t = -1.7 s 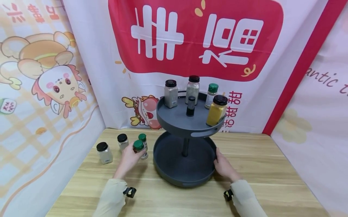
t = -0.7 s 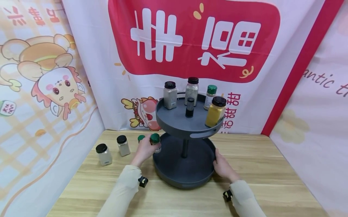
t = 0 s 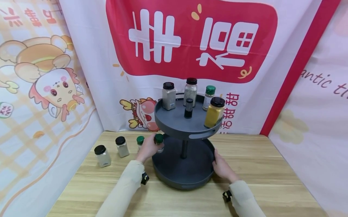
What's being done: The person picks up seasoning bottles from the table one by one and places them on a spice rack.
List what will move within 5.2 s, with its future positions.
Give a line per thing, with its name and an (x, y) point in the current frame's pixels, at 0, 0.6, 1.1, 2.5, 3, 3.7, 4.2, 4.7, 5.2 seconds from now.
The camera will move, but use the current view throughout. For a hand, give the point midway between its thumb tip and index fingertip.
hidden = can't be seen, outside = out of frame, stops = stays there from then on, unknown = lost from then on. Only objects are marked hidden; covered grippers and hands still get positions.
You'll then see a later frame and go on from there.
left hand: (159, 141) (160, 139) (158, 141) (157, 140) (151, 141) (142, 145) (138, 144) (140, 141) (140, 141)

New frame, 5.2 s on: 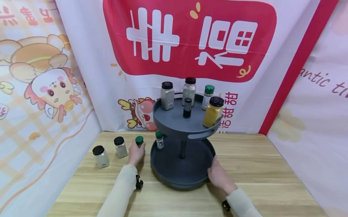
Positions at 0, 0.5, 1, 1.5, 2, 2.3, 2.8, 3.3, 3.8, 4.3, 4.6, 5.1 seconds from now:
small green-capped spice bottle: (140, 143) (140, 143) (140, 143) (140, 143) (140, 144) (140, 143) (143, 142) (146, 142) (151, 143) (155, 146) stops
left hand: (139, 141) (139, 141) (139, 141) (139, 141) (140, 142) (141, 141) (143, 139) (146, 140) (152, 140) (155, 143) (156, 145) (156, 146)
right hand: (210, 161) (212, 154) (211, 148) (211, 148) (211, 149) (211, 150) (211, 151) stops

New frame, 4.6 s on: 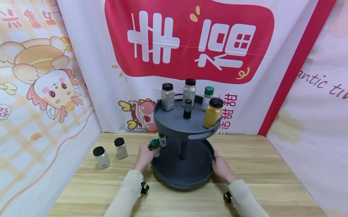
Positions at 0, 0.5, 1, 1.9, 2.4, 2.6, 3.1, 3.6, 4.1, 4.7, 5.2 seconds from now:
left hand: (156, 146) (156, 147) (156, 146) (153, 145) (148, 146) (144, 147) (131, 150) (122, 152) (119, 151) (119, 147) (117, 144)

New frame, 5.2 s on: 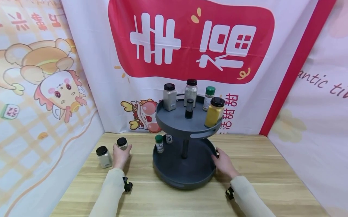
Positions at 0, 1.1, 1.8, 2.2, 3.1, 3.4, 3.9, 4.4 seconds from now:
black-capped square spice jar: (123, 146) (123, 146) (123, 146) (126, 147) (135, 145) (139, 144) (144, 144) (146, 143)
left hand: (120, 144) (122, 145) (123, 146) (125, 147) (136, 145) (139, 143) (144, 143) (146, 142)

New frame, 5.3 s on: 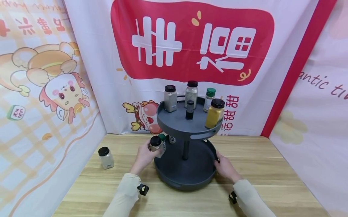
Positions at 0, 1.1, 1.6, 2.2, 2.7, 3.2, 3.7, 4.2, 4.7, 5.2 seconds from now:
left hand: (157, 145) (161, 149) (161, 151) (160, 151) (161, 150) (160, 151) (160, 150) (159, 148) (153, 147) (139, 150)

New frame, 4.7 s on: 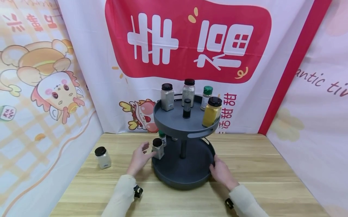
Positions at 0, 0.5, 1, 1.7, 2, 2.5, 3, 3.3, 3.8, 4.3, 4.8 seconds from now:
left hand: (150, 146) (136, 150) (126, 153) (111, 159) (104, 159) (96, 159) (99, 153) (103, 154) stops
right hand: (210, 158) (211, 156) (213, 152) (213, 149) (212, 148) (211, 147) (209, 145) (209, 144) (208, 145) (209, 146) (210, 148)

